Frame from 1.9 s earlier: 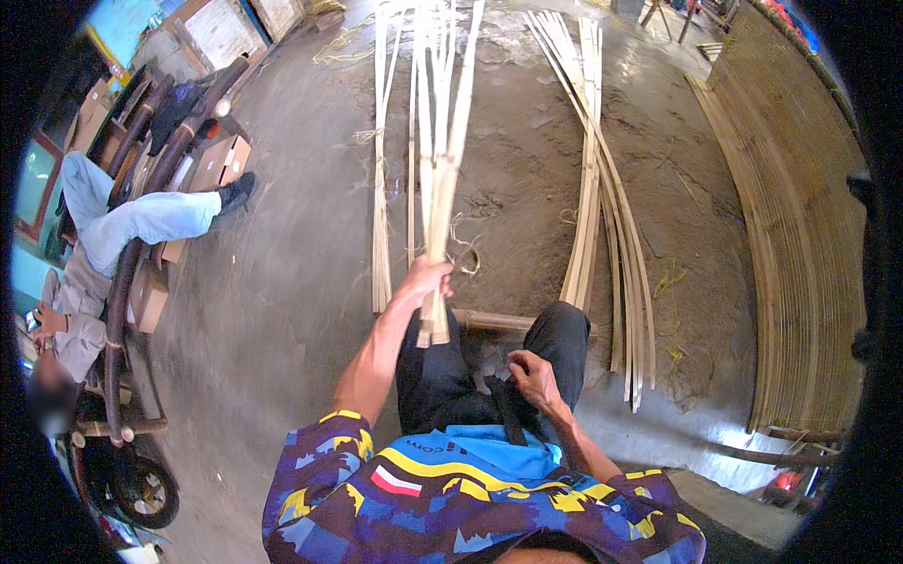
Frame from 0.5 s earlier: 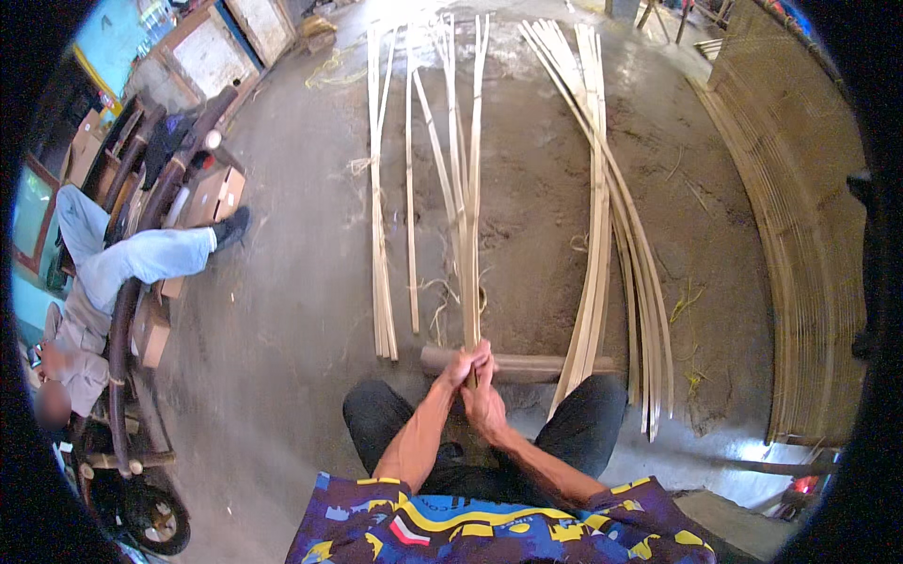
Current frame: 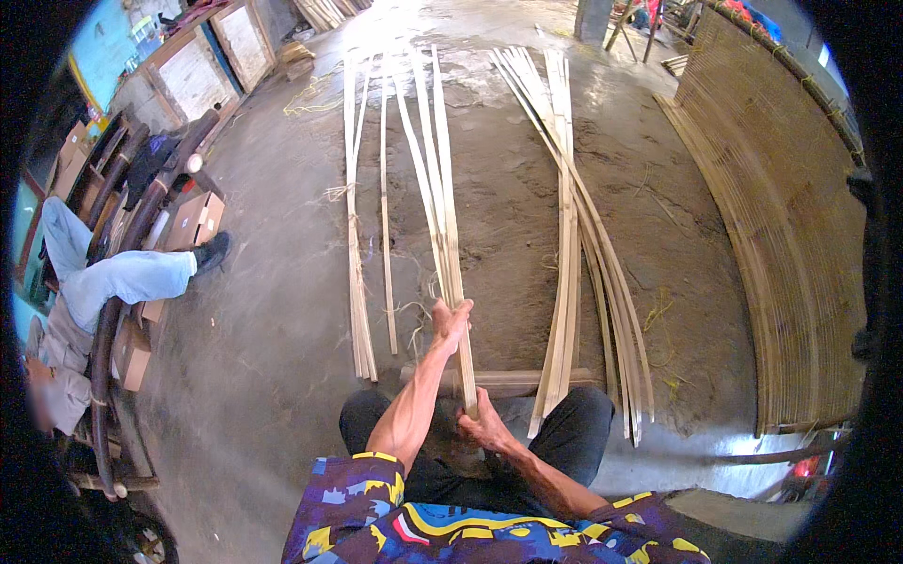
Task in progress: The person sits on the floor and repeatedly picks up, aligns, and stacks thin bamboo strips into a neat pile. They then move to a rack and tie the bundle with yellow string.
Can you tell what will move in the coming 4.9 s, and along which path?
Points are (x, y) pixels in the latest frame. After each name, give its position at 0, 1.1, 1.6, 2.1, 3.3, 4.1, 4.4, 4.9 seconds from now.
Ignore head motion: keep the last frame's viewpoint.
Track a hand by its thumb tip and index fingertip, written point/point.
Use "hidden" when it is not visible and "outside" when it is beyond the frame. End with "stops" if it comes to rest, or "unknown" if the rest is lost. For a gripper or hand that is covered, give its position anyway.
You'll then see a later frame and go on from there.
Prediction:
bundle of bamboo strips: (443, 211) (447, 227) (436, 217) (438, 218) (457, 256) (453, 244) (451, 229) (430, 221)
left hand: (471, 304)/(461, 308) (455, 324)/(459, 333) (460, 346)/(449, 350) (456, 344)/(451, 350) (477, 343)/(486, 350) (470, 353)/(476, 352) (458, 349)/(469, 350) (457, 351)/(457, 360)
right hand: (457, 419)/(467, 396) (471, 394)/(471, 393) (447, 411)/(453, 403) (453, 397)/(460, 398) (496, 370)/(492, 362) (484, 381)/(483, 378) (482, 366)/(484, 359) (519, 330)/(509, 328)

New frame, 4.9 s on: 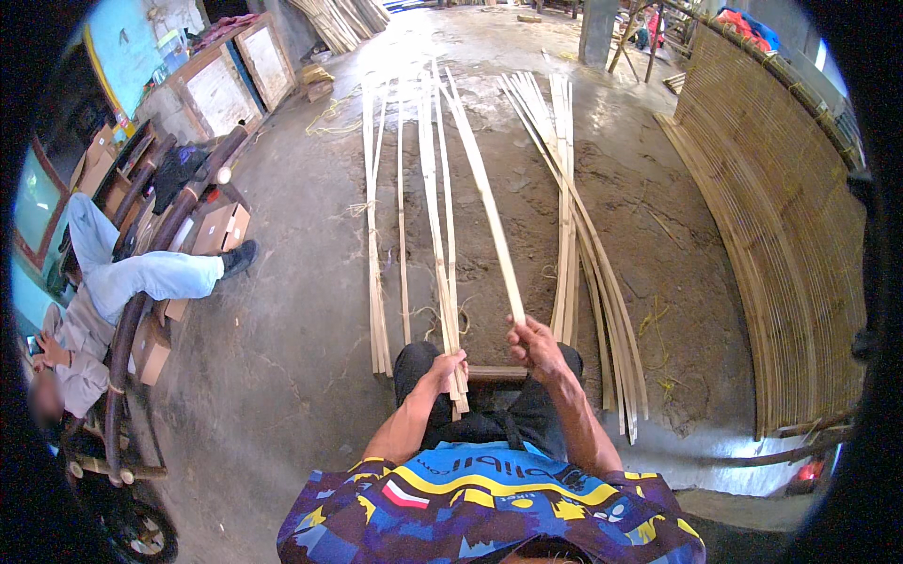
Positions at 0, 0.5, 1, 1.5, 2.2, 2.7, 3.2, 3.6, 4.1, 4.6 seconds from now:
bundle of bamboo strips: (442, 233) (453, 235) (454, 254) (449, 258) (462, 254) (468, 262) (469, 262) (473, 263) (478, 267) (489, 232)
left hand: (464, 351)/(464, 359) (470, 352)/(470, 360) (461, 365)/(465, 360) (452, 355)/(464, 354) (458, 366)/(459, 362) (482, 374)/(486, 373) (481, 377)/(490, 377) (470, 363)/(470, 363) (488, 377)/(494, 377) (485, 358)/(491, 345)
right hand: (517, 325)/(509, 323) (495, 362)/(484, 368) (489, 373)/(487, 375) (464, 373)/(462, 369) (489, 372)/(497, 366) (488, 381)/(497, 372) (483, 378)/(485, 373) (497, 379)/(492, 374) (503, 373)/(494, 373) (528, 381)/(534, 368)

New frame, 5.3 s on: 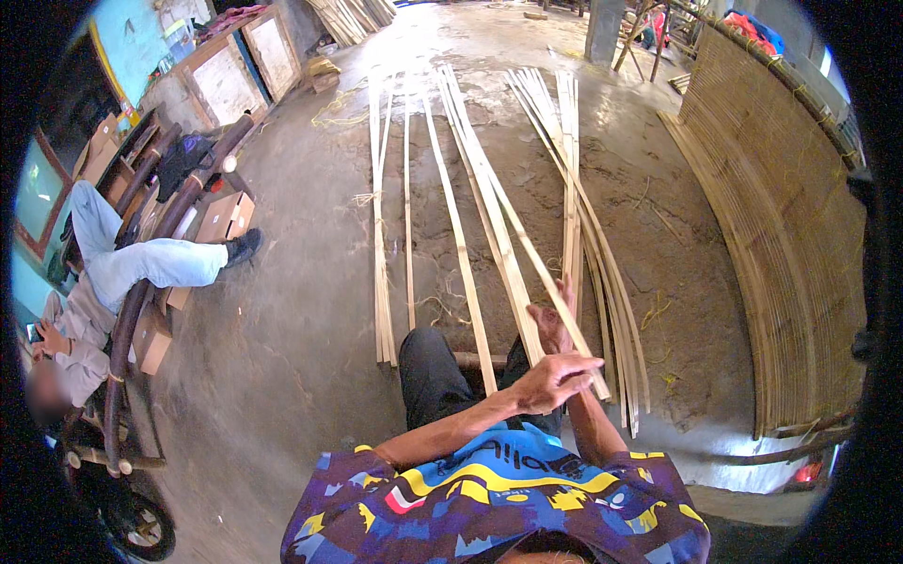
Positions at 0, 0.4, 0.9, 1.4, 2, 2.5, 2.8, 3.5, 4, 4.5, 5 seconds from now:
long pale bamboo strip: (522, 237) (510, 237) (456, 217) (414, 228) (379, 263) (377, 275) (374, 266) (374, 265) (398, 223) stops
left hand: (584, 378)/(595, 360) (562, 385)/(563, 376) (526, 373)/(520, 361) (444, 327)/(450, 322) (388, 359)/(393, 356) (394, 366)/(398, 365) (405, 359)/(407, 356) (405, 349)/(400, 344) (506, 355)/(501, 355) (481, 345)/(474, 342) (515, 342)/(517, 339)
right hand: (535, 310)/(566, 282) (556, 316)/(545, 306) (486, 290)/(487, 298) (470, 313)/(477, 298) (586, 348)/(583, 341) (599, 366)/(597, 362) (598, 374)/(597, 369) (592, 371)/(594, 366) (533, 365)/(555, 348) (526, 371)/(544, 349) (527, 374)/(536, 353)

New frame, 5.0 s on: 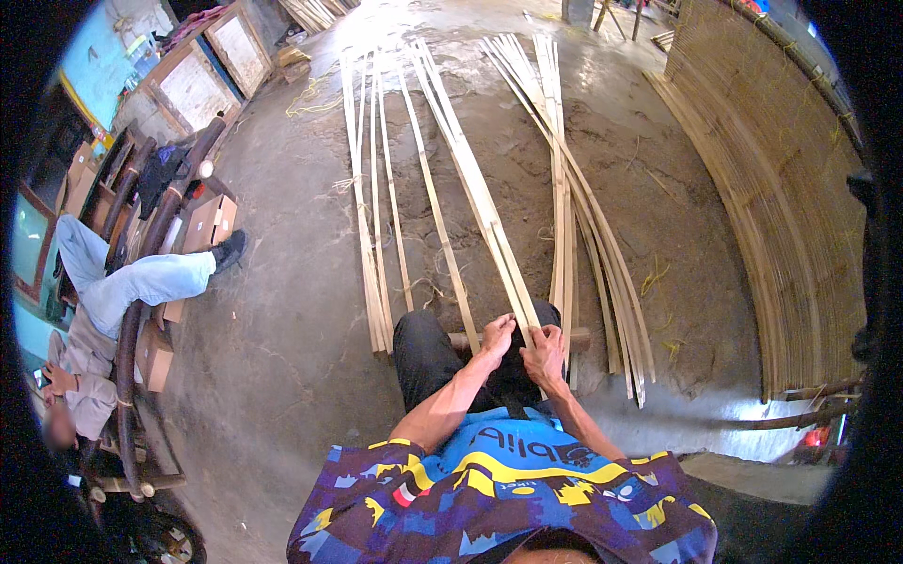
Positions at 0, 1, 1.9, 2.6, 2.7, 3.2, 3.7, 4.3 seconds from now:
bundle of bamboo strips: (480, 197) (482, 206) (475, 204) (467, 202) (466, 201) (461, 203) (457, 210) (460, 239)
left hand: (511, 320)/(513, 315) (521, 324)/(516, 320) (505, 320)/(505, 320) (494, 319)/(499, 318) (492, 315)/(497, 313) (482, 312)/(488, 320) (486, 335)/(492, 331) (488, 335)/(492, 330)
right hand: (526, 352)/(533, 330) (533, 325)/(538, 308) (527, 310)/(534, 294) (507, 324)/(516, 308) (507, 323)/(516, 306) (496, 334)/(504, 317) (500, 332)/(502, 317) (495, 330)/(492, 320)

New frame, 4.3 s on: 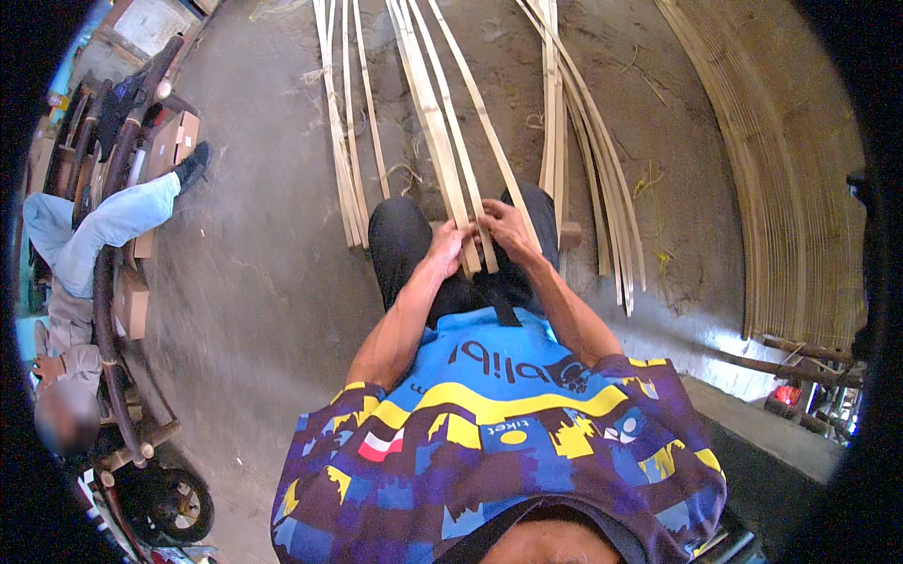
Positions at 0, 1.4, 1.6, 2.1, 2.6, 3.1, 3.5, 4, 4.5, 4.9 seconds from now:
bundle of bamboo strips: (442, 120) (441, 146) (444, 145) (443, 137) (437, 91) (439, 85) (435, 89) (437, 118) (426, 108) (429, 107)
thin bamboo strip: (370, 99) (370, 99) (370, 99) (370, 99) (370, 99) (370, 99) (370, 99) (370, 99) (370, 99) (300, 105)
left hand: (472, 224)/(477, 219) (462, 219)/(462, 210) (465, 221)/(464, 212) (473, 229)/(471, 219) (476, 219)/(481, 217) (472, 231)/(471, 229) (458, 198)/(464, 203) (453, 198)/(456, 197) (408, 210)/(401, 211) (406, 203)/(407, 202)
right hand: (480, 218)/(477, 208) (492, 198)/(488, 193) (530, 195)/(537, 182) (510, 214)/(518, 196) (481, 214)/(481, 216) (494, 176)/(490, 183) (471, 169)/(468, 174) (486, 207)/(483, 208) (538, 268)/(545, 242) (550, 265)/(554, 244)

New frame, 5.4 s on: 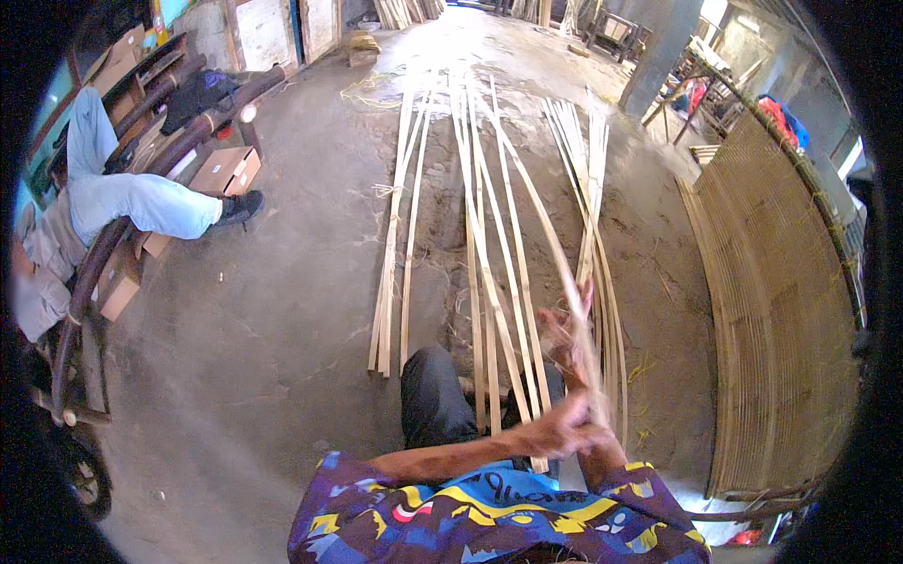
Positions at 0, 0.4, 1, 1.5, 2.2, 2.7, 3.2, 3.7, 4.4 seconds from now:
bundle of bamboo strips: (494, 261) (494, 261) (494, 261) (494, 261) (494, 261) (494, 261) (503, 292) (508, 323) (505, 299)
thin bamboo strip: (553, 247) (698, 256) (591, 225) (659, 224) (642, 227) (573, 189) (566, 301) (586, 347) (583, 301)
left hand: (599, 430)/(601, 414) (611, 348)/(612, 306) (572, 207)/(580, 204) (825, 313)/(846, 260) (478, 364)/(471, 342) (573, 173)/(563, 183) (514, 394)/(498, 382) (518, 394)/(511, 390) (510, 395)/(509, 385)
right hand: (556, 311)/(582, 286) (756, 337)/(750, 318) (788, 435)/(795, 399) (632, 225)/(636, 206) (791, 99)/(763, 85) (500, 373)/(482, 358) (546, 385)/(538, 393) (538, 414)/(533, 409) (532, 452)/(527, 451)

